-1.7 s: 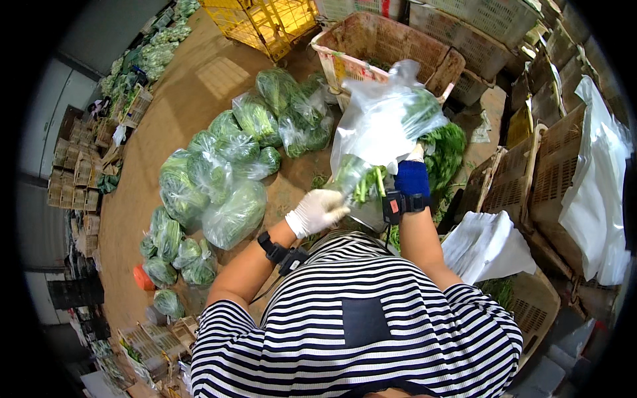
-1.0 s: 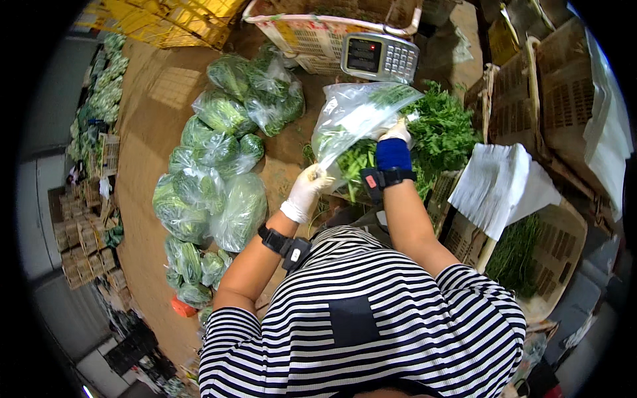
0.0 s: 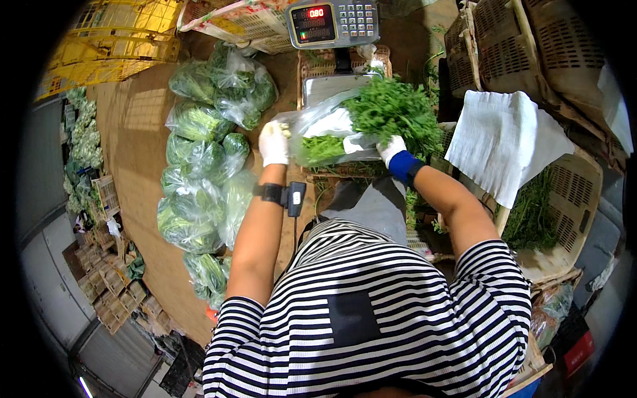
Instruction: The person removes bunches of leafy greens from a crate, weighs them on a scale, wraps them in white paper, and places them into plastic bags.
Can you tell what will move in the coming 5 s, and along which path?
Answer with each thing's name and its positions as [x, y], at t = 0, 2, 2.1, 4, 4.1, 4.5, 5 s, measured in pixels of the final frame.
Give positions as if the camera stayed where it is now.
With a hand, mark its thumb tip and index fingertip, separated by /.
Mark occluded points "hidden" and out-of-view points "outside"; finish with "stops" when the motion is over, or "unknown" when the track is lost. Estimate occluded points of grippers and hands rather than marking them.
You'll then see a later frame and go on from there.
clear plastic bag: [333, 127] [338, 156] [339, 154] [316, 161] [325, 175] [236, 300] [242, 314]
bunch of leafy greens: [368, 121] [370, 152] [371, 150] [326, 173] [331, 177] [228, 291] [258, 323]
left hand: [275, 124]/[281, 127] [238, 169]/[245, 179] [242, 169]/[249, 179] [358, 250]/[343, 211] [336, 254]/[331, 209] [256, 396]/[210, 343] [191, 386]/[146, 293]
right hand: [386, 151]/[384, 147] [434, 173]/[442, 171] [430, 175]/[442, 173] [360, 221]/[357, 181] [365, 225]/[369, 190] [494, 396]/[507, 361] [390, 290]/[301, 136]

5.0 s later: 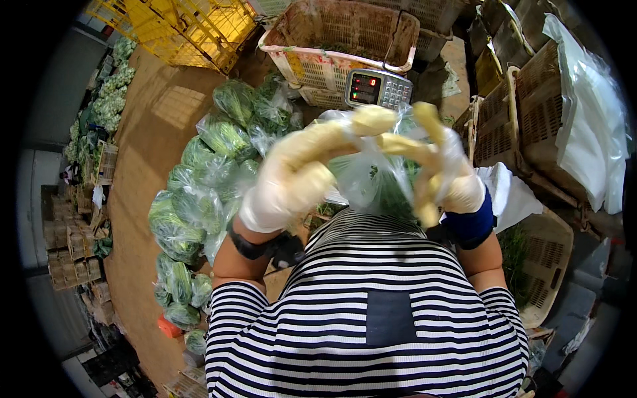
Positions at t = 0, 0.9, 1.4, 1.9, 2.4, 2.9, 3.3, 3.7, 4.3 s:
clear plastic bag: [370, 171] [355, 186] [349, 171] [319, 181] [309, 194] hidden hidden hidden hidden
bunch of leafy greens: [376, 179] [356, 189] [350, 176] [322, 183] [311, 190] hidden hidden hidden hidden
left hand: [340, 184]/[373, 115] [380, 194]/[377, 189] [378, 219]/[363, 215] [329, 216]/[315, 222] [295, 166]/[294, 174] [225, 127]/[225, 129] [297, 187]/[300, 193] [422, 145]/[418, 140] [493, 227]/[500, 222]
right hand: [432, 185]/[409, 118] [418, 190]/[422, 188] [397, 94]/[386, 93] [353, 99]/[338, 109] [339, 170]/[339, 154] [421, 246]/[423, 242] [489, 257]/[488, 249] [502, 286]/[500, 286] [481, 268]/[480, 273]

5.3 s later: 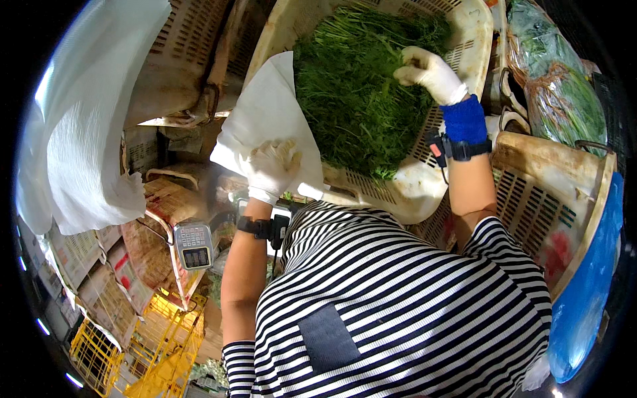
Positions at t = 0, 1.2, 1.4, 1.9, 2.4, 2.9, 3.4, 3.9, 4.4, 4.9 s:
left hand: [297, 154]/[290, 143] [284, 158]/[283, 151] [286, 158]/[283, 154] [280, 161]/[281, 153] [281, 163]/[281, 151] [279, 163]/[280, 153] [280, 162]/[281, 154] [280, 163]/[281, 153] [280, 164]/[279, 157] [282, 165]/[279, 160]
right hand: [397, 72]/[397, 64] [320, 236]/[293, 224] [371, 79]/[376, 55] [377, 103]/[388, 83] [369, 99]/[380, 78] [369, 117]/[376, 87] [357, 148]/[369, 113] [355, 149]/[367, 119] [375, 128]/[373, 110] [378, 122]/[386, 104]

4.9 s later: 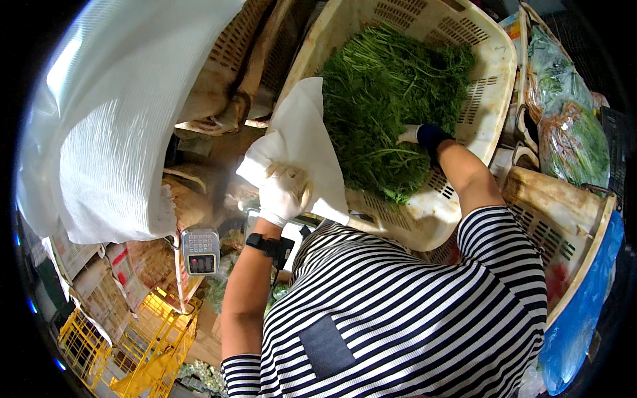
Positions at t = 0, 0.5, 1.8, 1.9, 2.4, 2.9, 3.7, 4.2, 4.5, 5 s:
large bunch of leafy greens: [386, 134] [389, 140] [449, 150] [460, 153] [465, 148] [356, 216] [362, 224] [352, 226] [356, 231] [378, 223]
left hand: [308, 185]/[305, 180] [307, 186]/[304, 180] [462, 169]/[465, 162] [484, 181]/[488, 163] [434, 229]/[454, 208] [321, 210]/[349, 208] [320, 230]/[329, 229] [317, 227]/[329, 231] [301, 243]/[323, 234] [347, 267]/[354, 257]
right hand: [396, 146]/[404, 128] [380, 167]/[394, 139] [447, 171]/[445, 157] [468, 173]/[467, 154] [412, 271]/[467, 244] [360, 303]/[356, 284] [407, 258]/[404, 233] [381, 245]/[401, 210] [388, 233]/[382, 219] [405, 244]/[413, 214]

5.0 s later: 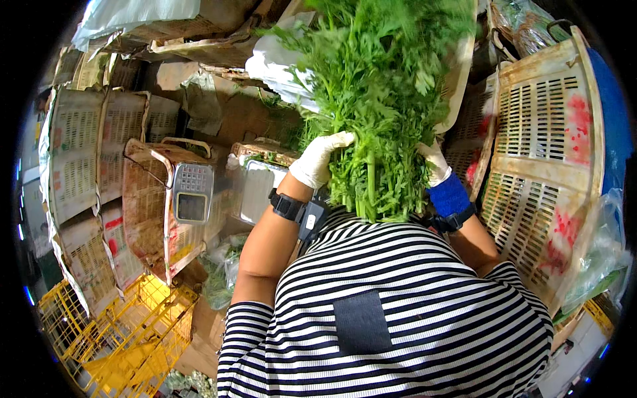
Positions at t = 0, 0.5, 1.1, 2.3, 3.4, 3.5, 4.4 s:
large bunch of leafy greens: [378, 109] [387, 113] [384, 125] [378, 127] [392, 133] [405, 125] [234, 221]
left hand: [347, 139]/[355, 136] [376, 150]/[375, 133] [341, 147]/[346, 147] [343, 137]/[355, 136] [387, 141]/[391, 143] [390, 154]/[396, 154] [285, 233]/[289, 218]
right hand: [414, 147]/[418, 125] [429, 128]/[430, 116] [419, 148]/[413, 145] [400, 156]/[401, 154] [416, 155]/[412, 139] [425, 155]/[415, 136] [303, 206]/[277, 201]

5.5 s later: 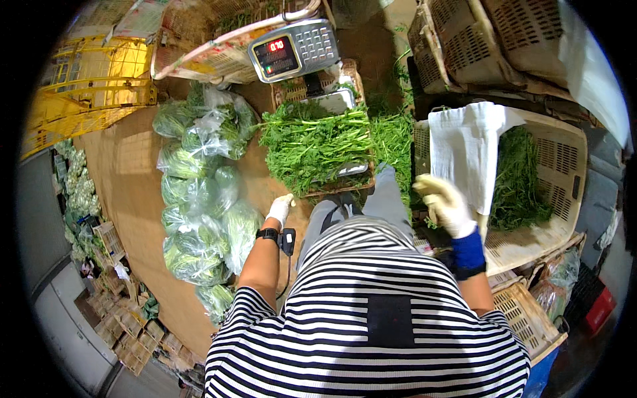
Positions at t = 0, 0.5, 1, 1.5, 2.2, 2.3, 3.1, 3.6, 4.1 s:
loose bunch of leafy greens: hidden hidden hidden [539, 214] [483, 186] [481, 184] [569, 235] [581, 234] [415, 128]
left hand: [291, 193]/[293, 202] [300, 155]/[307, 163] [322, 149]/[322, 153] [291, 161]/[294, 166] [301, 152]/[304, 155] [286, 163]/[291, 165] [397, 103]/[393, 103] [523, 276]/[564, 216] [395, 149]/[421, 134]
right hand: [429, 198]/[425, 179] [527, 200]/[525, 197] [471, 192]/[487, 204] [530, 212]/[529, 208] [468, 193]/[477, 193] [468, 191]/[477, 195] [567, 260]/[562, 263] [548, 262]/[555, 262] [458, 335]/[460, 314]

